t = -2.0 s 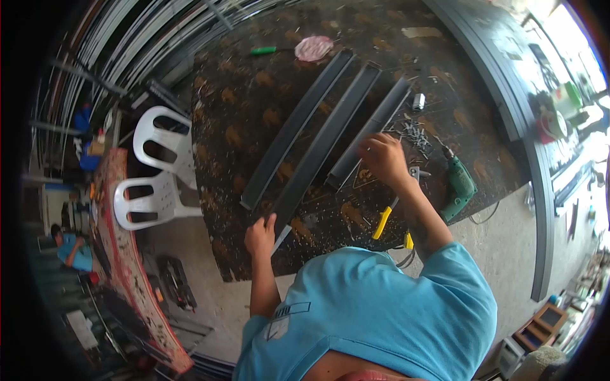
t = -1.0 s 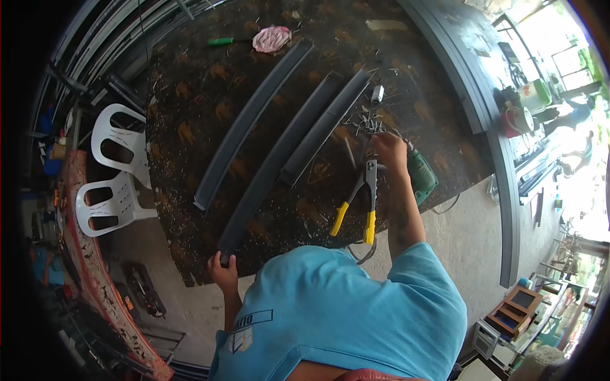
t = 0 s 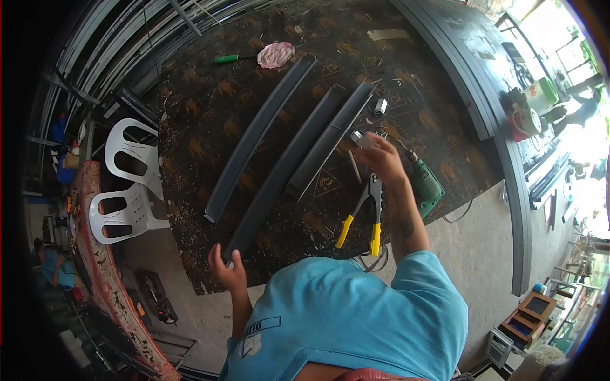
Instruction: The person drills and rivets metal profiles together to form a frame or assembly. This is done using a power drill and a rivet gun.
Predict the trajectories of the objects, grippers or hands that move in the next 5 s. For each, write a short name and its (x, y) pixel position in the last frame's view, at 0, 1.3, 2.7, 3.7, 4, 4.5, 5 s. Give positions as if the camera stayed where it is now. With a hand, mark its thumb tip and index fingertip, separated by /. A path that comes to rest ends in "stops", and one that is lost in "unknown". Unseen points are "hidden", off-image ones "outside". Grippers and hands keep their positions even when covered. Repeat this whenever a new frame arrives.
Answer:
long dark gray metal channel profile: (278, 174) (270, 194) stops
left hand: (234, 251)/(217, 245) (286, 238)/(284, 227) (281, 235)/(280, 226) (290, 249)/(280, 250) (287, 244)/(274, 251) (287, 247)/(275, 250) (294, 244)/(282, 248)
right hand: (369, 146)/(366, 135) (295, 243)/(293, 238) (323, 197)/(324, 186) (300, 253)/(303, 250) (295, 244)/(294, 245) (293, 248)/(299, 246) (296, 242)/(296, 244)

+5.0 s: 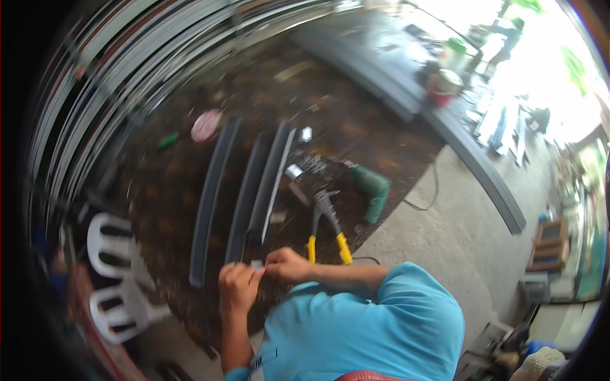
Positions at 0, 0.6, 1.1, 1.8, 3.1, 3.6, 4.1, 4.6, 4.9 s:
small silver angle bracket: (256, 265) (255, 258) (245, 267) (252, 270) (253, 274) (251, 292) (260, 305) (258, 306) (264, 306)
left hand: (261, 270)/(253, 277) (256, 265)/(256, 270) (242, 275)/(249, 276) (247, 273)/(257, 274) (255, 282)/(254, 275) (250, 292)/(248, 291) (260, 307)/(257, 306) (256, 304)/(256, 306) (265, 306)/(262, 306)
right hand: (265, 270)/(267, 273) (276, 244)/(275, 248) (258, 268)/(256, 264) (262, 260)/(261, 265) (258, 261)/(258, 266) (270, 263)/(271, 265) (278, 261)/(280, 261) (276, 259)/(278, 259) (280, 263)/(282, 262)

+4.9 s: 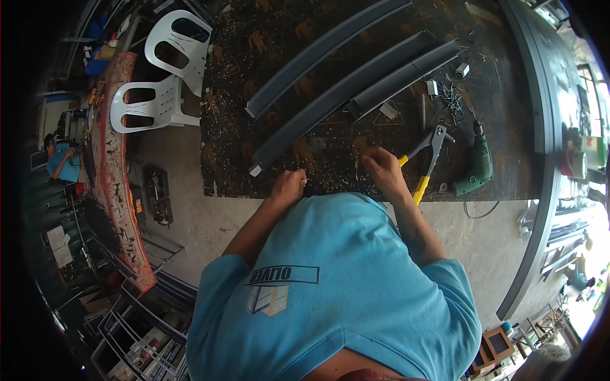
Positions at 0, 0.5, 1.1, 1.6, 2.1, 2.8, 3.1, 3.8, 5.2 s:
long dark gray metal channel profile: (330, 100) (330, 100) (330, 100) (330, 100) (330, 100) (329, 106) (329, 106) (331, 106) (322, 111)
green power drill: (481, 161) (481, 161) (481, 161) (481, 161) (481, 161) (481, 161) (481, 161) (481, 161) (470, 268)
small silver angle bracket: (304, 181) (300, 180) (299, 187) (266, 177) (246, 171) (249, 166) (256, 167) (256, 167) (251, 167)
left hand: (305, 182)/(301, 180) (301, 180)/(296, 180) (298, 191)/(293, 186) (265, 207)/(269, 198) (242, 173)/(248, 171) (250, 169)/(251, 169) (255, 170)/(259, 169) (255, 184)/(245, 168) (253, 167)/(269, 147)
right hand: (365, 158)/(365, 157) (368, 174)/(368, 174) (307, 194)/(302, 189) (273, 196)/(275, 194) (269, 148)/(250, 132) (281, 149)/(260, 139) (278, 149)/(260, 141) (281, 150)/(260, 141) (436, 284)/(453, 265)

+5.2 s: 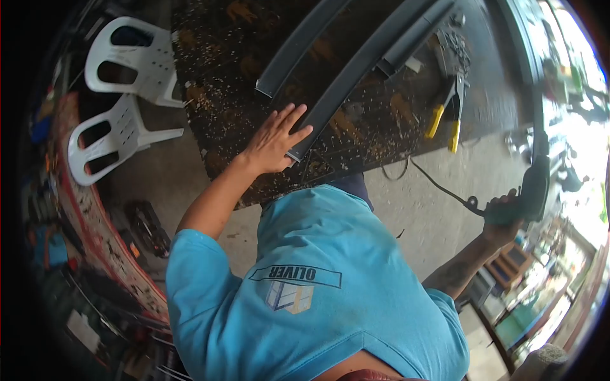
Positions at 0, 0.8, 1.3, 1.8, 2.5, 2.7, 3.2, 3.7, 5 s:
long dark gray metal channel profile: (351, 74) (351, 81) (350, 82) (351, 77) (351, 80) (349, 83) (349, 85) (350, 89) (335, 103)
green power drill: (532, 192) (301, 184) (298, 180) (300, 178) (309, 173) (301, 174) (295, 173) (277, 167) (285, 162)
small silver angle bracket: (294, 157) (288, 153) (288, 150) (284, 147) (287, 147) (288, 147) (286, 146) (286, 146) (294, 144)
right hand: (514, 213)/(517, 194) (311, 223)/(324, 174) (311, 217)/(320, 171) (313, 219)/(319, 171) (322, 213)/(332, 164) (312, 213)/(320, 164) (304, 211)/(311, 163) (291, 202)/(282, 155) (292, 190)/(283, 163)

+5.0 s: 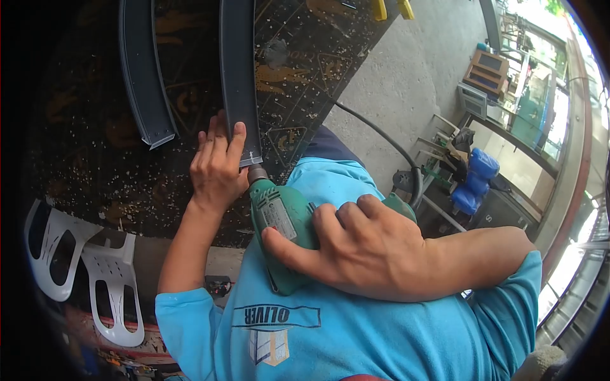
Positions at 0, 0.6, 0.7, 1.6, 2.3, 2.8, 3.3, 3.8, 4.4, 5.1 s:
long dark gray metal channel profile: (238, 57) (239, 52) (240, 47) (246, 30) (214, 9) outside stops
green power drill: (284, 229) (288, 236) (288, 237) (326, 224) (498, 24) outside outside stops
rivet gun with yellow handles: (391, 10) (391, 10) (391, 10) (391, 10) (391, 10) (391, 10) (391, 10) outside (512, 97) (421, 254)
left hand: (243, 157)/(240, 119) (247, 157)/(240, 121) (250, 158)/(240, 122) (245, 161)/(238, 125) (263, 172)/(256, 126) (347, 21)/(327, 1) outside outside outside (182, 153)/(186, 136)
right hand: (324, 250)/(283, 231) (323, 250)/(288, 229) (323, 252)/(290, 229) (385, 256)/(334, 208) (510, 58)/(523, 36) outside outside (390, 1)/outside (468, 108)/(464, 64) (400, 225)/(389, 202)

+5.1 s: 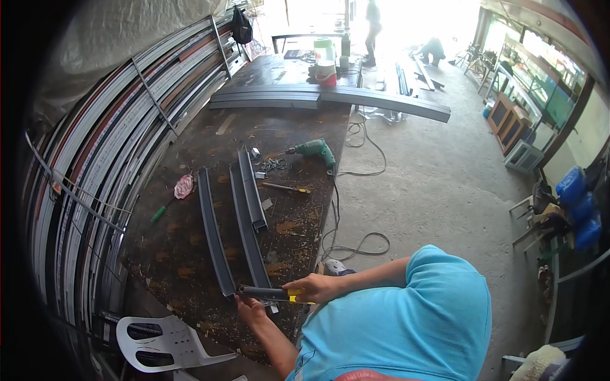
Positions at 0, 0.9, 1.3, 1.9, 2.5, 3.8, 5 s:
rivet gun with yellow handles: (273, 294) (300, 281) (301, 290) (297, 293) (304, 288) (297, 288) (304, 285)
left hand: (236, 296)/(238, 291) (265, 280)/(269, 277) (263, 293)/(267, 291) (260, 298)/(271, 290) (270, 296)/(279, 290) (269, 302)/(273, 298) (265, 298)/(270, 298)
right hand: (299, 301)/(284, 288) (306, 289)/(301, 281) (308, 297)/(302, 287) (308, 301)/(297, 292) (313, 295)/(305, 289) (315, 302)/(298, 289) (325, 302)/(328, 292)

